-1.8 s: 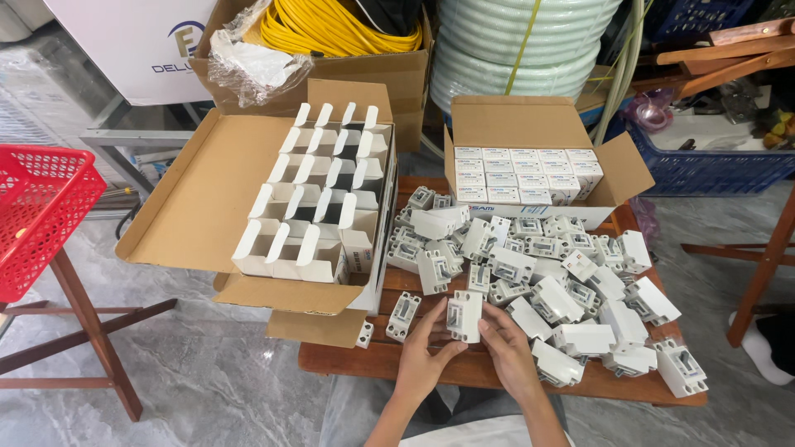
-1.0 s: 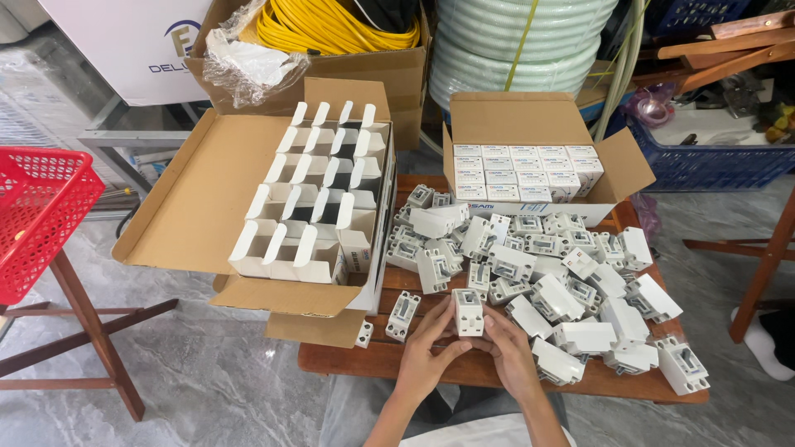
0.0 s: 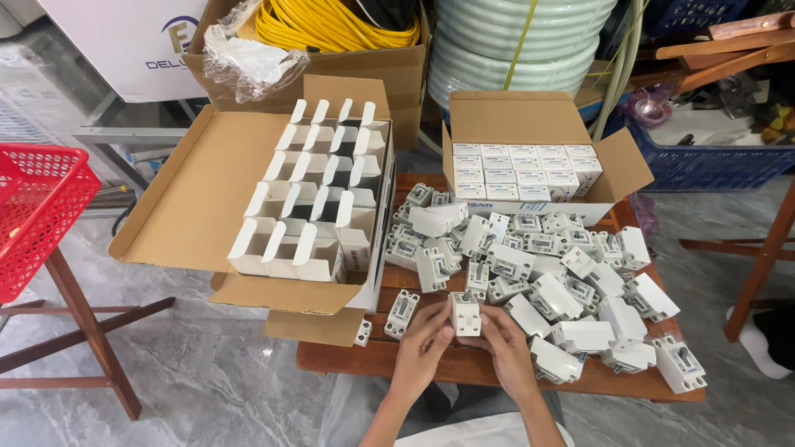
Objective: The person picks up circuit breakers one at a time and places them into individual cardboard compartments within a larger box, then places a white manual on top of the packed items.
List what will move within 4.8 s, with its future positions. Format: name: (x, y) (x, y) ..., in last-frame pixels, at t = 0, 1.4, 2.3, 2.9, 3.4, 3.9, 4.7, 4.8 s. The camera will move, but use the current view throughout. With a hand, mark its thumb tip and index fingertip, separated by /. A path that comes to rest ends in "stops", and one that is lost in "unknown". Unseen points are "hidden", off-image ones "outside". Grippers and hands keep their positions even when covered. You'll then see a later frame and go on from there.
white circuit breaker: (466, 314) (463, 314) (470, 319) (473, 306) (471, 305) (470, 304) (505, 308) (537, 304)
small white cardboard box: (318, 260) (318, 260) (318, 260) (318, 260) (318, 260) (322, 245) (457, 338) (465, 335)
left hand: (450, 329)/(453, 303) (454, 333)/(453, 304) (461, 340)/(453, 318) (454, 349)/(454, 328) (318, 302)/(317, 297) (333, 268)/(319, 259) (468, 339)/(458, 310) (470, 333)/(463, 309)
right hand: (483, 317)/(469, 306) (472, 328)/(468, 304) (487, 332)/(478, 307) (485, 313)/(491, 300) (483, 312)/(491, 297) (483, 310)/(491, 296) (511, 317)/(509, 295) (550, 316)/(537, 286)

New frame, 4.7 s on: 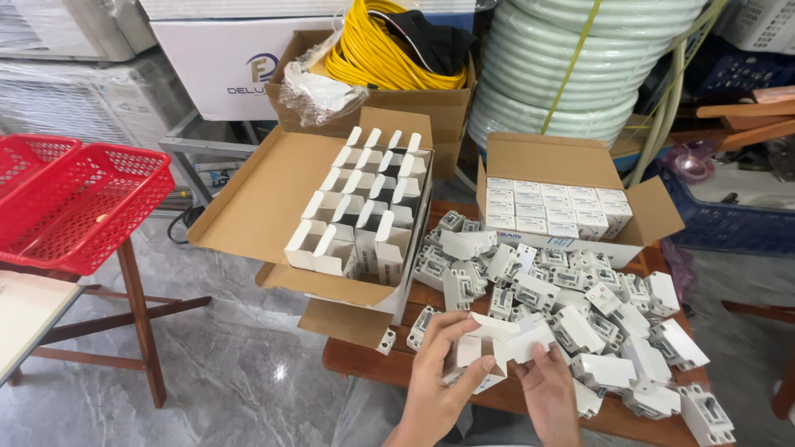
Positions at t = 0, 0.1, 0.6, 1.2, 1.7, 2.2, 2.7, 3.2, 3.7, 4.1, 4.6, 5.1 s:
white circuit breaker: (528, 340) (560, 337) (527, 363) (504, 344) (535, 327) (508, 322) (493, 342) (491, 340) (486, 344) (482, 348) stops
small white cardboard box: (478, 354) (486, 356) (488, 352) (488, 350) (493, 326) (490, 348) (486, 351) (487, 349) (497, 341) (491, 345) (488, 351) (490, 352)
left hand: (489, 356)/(481, 328) (491, 355)/(486, 331) (469, 340)/(481, 332) (478, 344)/(490, 322) (485, 334)/(496, 303) (478, 331)/(502, 309) (482, 316)/(502, 313) (483, 321)/(499, 314) (496, 329)/(507, 319) (494, 357)/(491, 327) (490, 362)/(486, 332) (492, 364)/(488, 334)
right hand: (533, 349)/(532, 328) (572, 350)/(561, 320) (544, 379)/(542, 343) (503, 359)/(513, 333) (550, 339)/(556, 321) (511, 340)/(520, 316) (496, 358)/(498, 333) (497, 359)/(504, 328) (489, 369)/(489, 342) (500, 373)/(499, 347) (690, 339)/(682, 333) (655, 345)/(647, 342)

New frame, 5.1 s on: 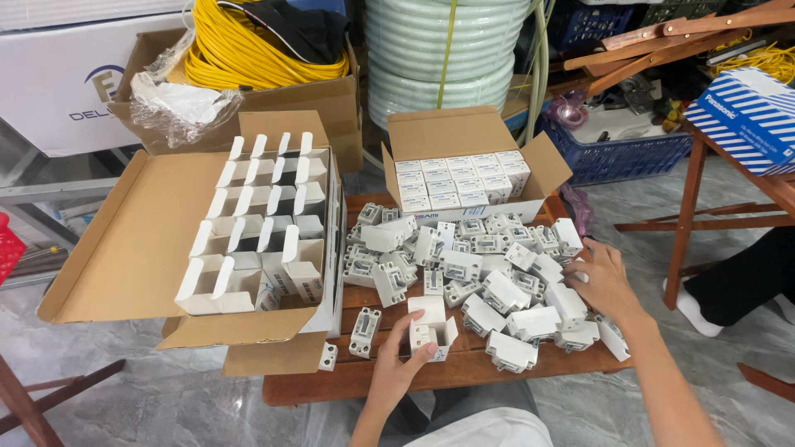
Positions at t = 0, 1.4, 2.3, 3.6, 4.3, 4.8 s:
right hand: (568, 281)/(562, 279) (452, 325)/(439, 319) (447, 339)/(445, 330) (446, 344)/(447, 321) (444, 348)/(438, 339) (423, 354)/(440, 330)

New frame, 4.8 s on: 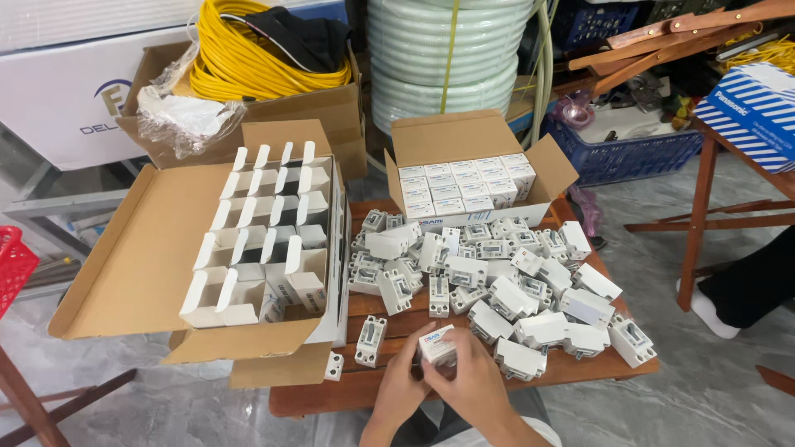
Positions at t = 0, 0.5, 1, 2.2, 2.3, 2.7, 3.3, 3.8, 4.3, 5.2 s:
small white cardboard box: (439, 346) (551, 163) (530, 176) (531, 187) stops
white circuit breaker: (333, 366) (333, 366) (333, 366) (333, 366) (333, 366) (333, 366) (333, 366) (385, 373) (424, 345) (422, 334)
left hand: (433, 370)/(437, 324) (453, 365)/(441, 328) (452, 369)/(449, 334) (450, 366)/(447, 343) (432, 378)/(433, 360) (381, 378)/(370, 358) (347, 372)/(278, 366) (400, 393)/(369, 353) (430, 359)/(409, 332) (437, 357)/(416, 313)
right hand: (427, 366)/(444, 341) (541, 169)/(562, 152) (519, 185)/(538, 173) (429, 298)/(419, 254) (438, 315)/(430, 285) (429, 341)/(424, 345) (428, 348)/(424, 348) (434, 344)/(427, 344) (445, 334)/(437, 317) (436, 356)/(431, 320)

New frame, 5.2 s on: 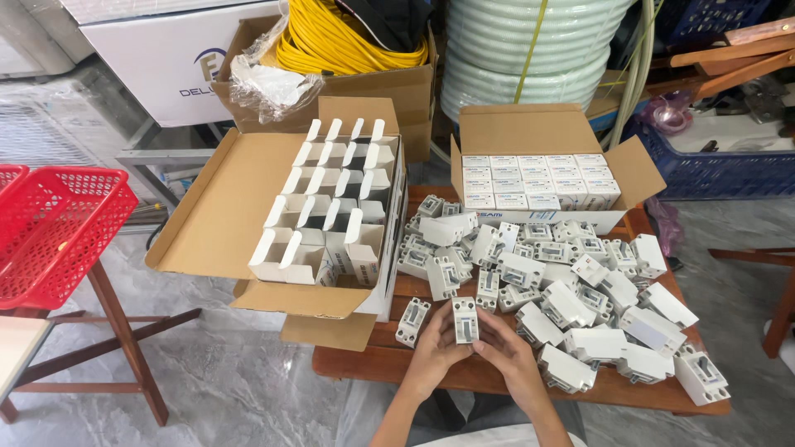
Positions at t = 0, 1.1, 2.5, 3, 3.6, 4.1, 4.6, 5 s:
white circuit breaker: (465, 320) (476, 332) (471, 328) (471, 331) (467, 332) (469, 330) (467, 323) (471, 316)
left hand: (476, 344)/(460, 299) (483, 362)/(475, 314) (459, 332)/(462, 304) (461, 335)/(461, 303) (454, 328)/(461, 309) (458, 325)/(465, 313) (459, 326)/(466, 307) (459, 334)/(459, 304)
right hand: (475, 343)/(474, 309) (473, 350)/(483, 327) (485, 339)/(488, 302) (488, 339)/(484, 308) (478, 346)/(476, 308) (477, 347)/(473, 320) (482, 339)/(477, 323) (488, 335)/(486, 313)

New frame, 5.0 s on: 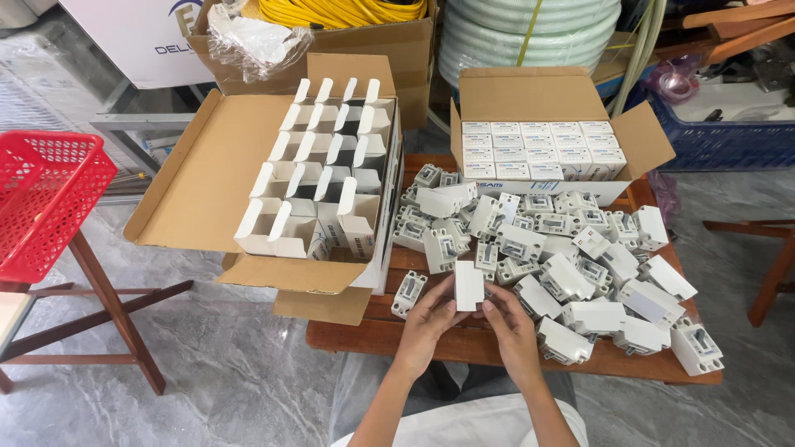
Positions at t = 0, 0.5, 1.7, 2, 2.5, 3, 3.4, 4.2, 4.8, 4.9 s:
left hand: (456, 304)/(456, 275) (457, 310)/(452, 275) (456, 306)/(457, 277) (456, 307)/(456, 281) (456, 307)/(455, 279) (459, 310)/(461, 285) (455, 305)/(450, 282) (462, 310)/(468, 288) stops
right hand: (485, 305)/(483, 284) (481, 309)/(482, 287) (482, 316)/(481, 293) (484, 314)/(481, 299) (485, 317)/(479, 290) (496, 306)/(486, 281) (481, 316)/(481, 286) (492, 308)/(489, 276) (498, 299)/(485, 279) (499, 297)/(485, 278)

